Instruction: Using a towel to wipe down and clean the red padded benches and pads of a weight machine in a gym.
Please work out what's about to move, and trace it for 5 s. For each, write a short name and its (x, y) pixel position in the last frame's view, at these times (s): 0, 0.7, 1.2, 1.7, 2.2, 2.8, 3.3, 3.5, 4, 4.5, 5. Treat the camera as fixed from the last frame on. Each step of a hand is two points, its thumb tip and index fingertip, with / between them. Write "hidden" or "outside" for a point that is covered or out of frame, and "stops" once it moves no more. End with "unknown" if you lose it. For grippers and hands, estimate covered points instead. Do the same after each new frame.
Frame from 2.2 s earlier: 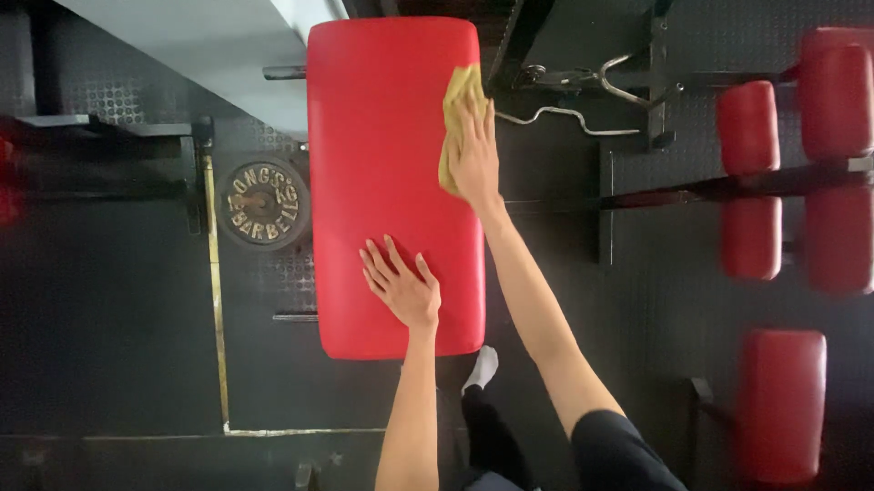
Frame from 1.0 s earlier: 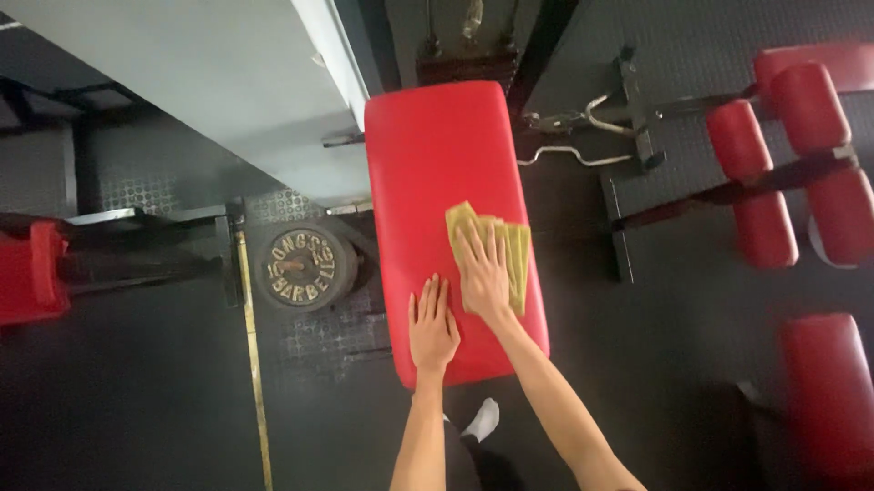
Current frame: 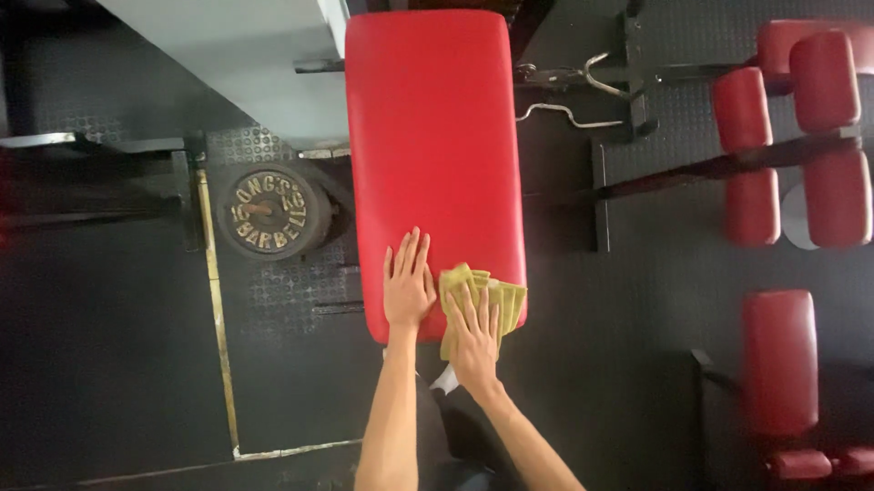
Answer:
yellow towel: (481, 307) (460, 122) (457, 219) (438, 314) (432, 204) (440, 270) (442, 257) (443, 212) (443, 319) (512, 292) (513, 267)
left hand: (425, 266)/(429, 235) (430, 275)/(427, 243) (427, 272)/(423, 240) (367, 283)/(357, 260) (381, 290)/(375, 274) (376, 287)/(370, 264) (374, 285)/(373, 259) (375, 285)/(374, 260) (379, 284)/(373, 261) (379, 278)/(369, 257) (450, 284)/(458, 258)
right hand: (453, 329)/(447, 296) (434, 115)/(427, 91) (426, 226)/(419, 205) (407, 328)/(399, 304) (412, 201)/(396, 181) (408, 275)/(411, 240) (416, 248)/(413, 221) (417, 203)/(417, 172) (417, 331)/(412, 304) (513, 276)/(533, 257) (516, 254)/(534, 244)

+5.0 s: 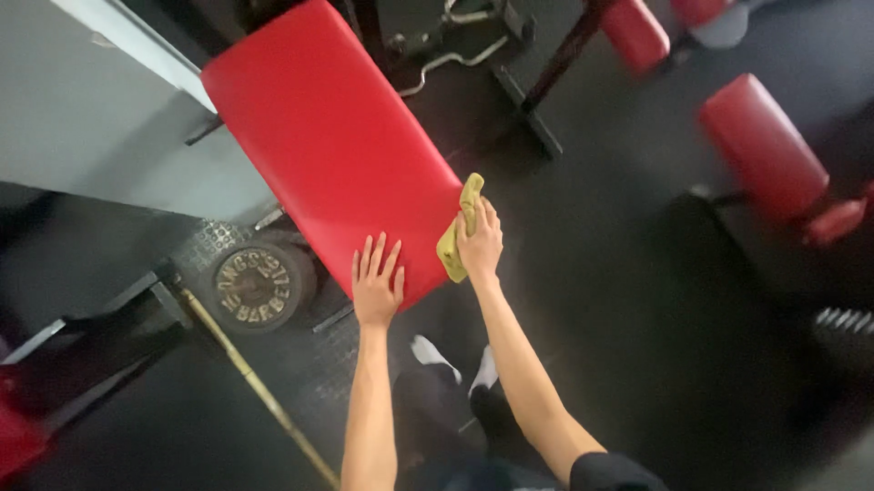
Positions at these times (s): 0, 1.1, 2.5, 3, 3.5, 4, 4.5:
yellow towel: (462, 229) (412, 258) (462, 229) (475, 225) (454, 240) (507, 173) (455, 238)
left hand: (403, 267)/(400, 241) (403, 232)/(417, 213) (417, 214)/(449, 199) (418, 215)/(449, 200) stops
right hand: (457, 216)/(472, 200) (405, 255)/(433, 238) (471, 217)/(505, 207) (470, 226)/(502, 210) (470, 232)/(499, 222) (504, 160)/(511, 154) (447, 256)/(460, 237)

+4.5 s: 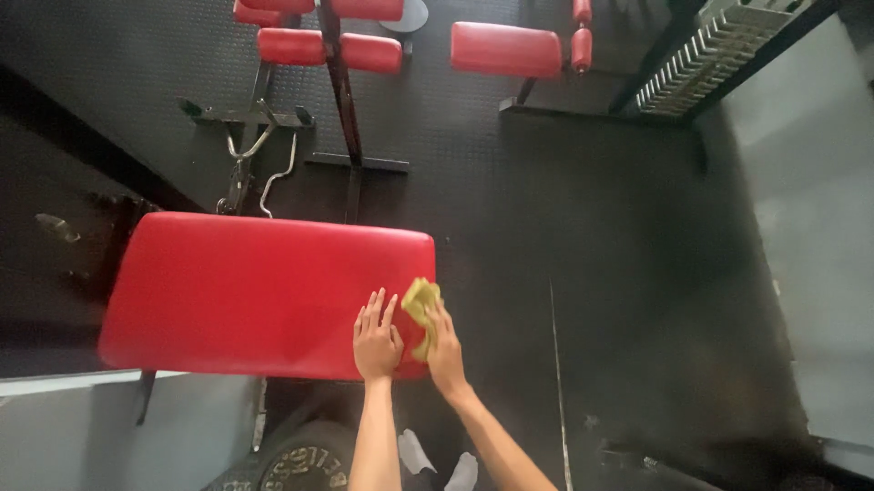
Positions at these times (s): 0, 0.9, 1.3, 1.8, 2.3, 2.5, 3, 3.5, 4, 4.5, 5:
yellow towel: (422, 314) (410, 409) (414, 392) (416, 391) (419, 389) (417, 379) (423, 404) (411, 380) (420, 437) (548, 449) (577, 355)
left hand: (389, 328)/(396, 296) (402, 345)/(386, 304) (415, 351)/(391, 292) (413, 353)/(397, 294) (413, 349)/(391, 293) (414, 350)/(391, 292) (414, 345)/(393, 287) (409, 353)/(385, 294) (409, 367)/(388, 306) (414, 374)/(396, 312) (443, 363)/(406, 336)
right hand: (431, 331)/(424, 309) (392, 398)/(414, 353) (405, 360)/(425, 353) (412, 362)/(426, 360) (409, 358)/(426, 350) (407, 352)/(415, 342) (411, 383)/(424, 375) (400, 349)/(414, 339) (402, 421)/(417, 401) (550, 447)/(563, 417) (579, 358)/(591, 325)

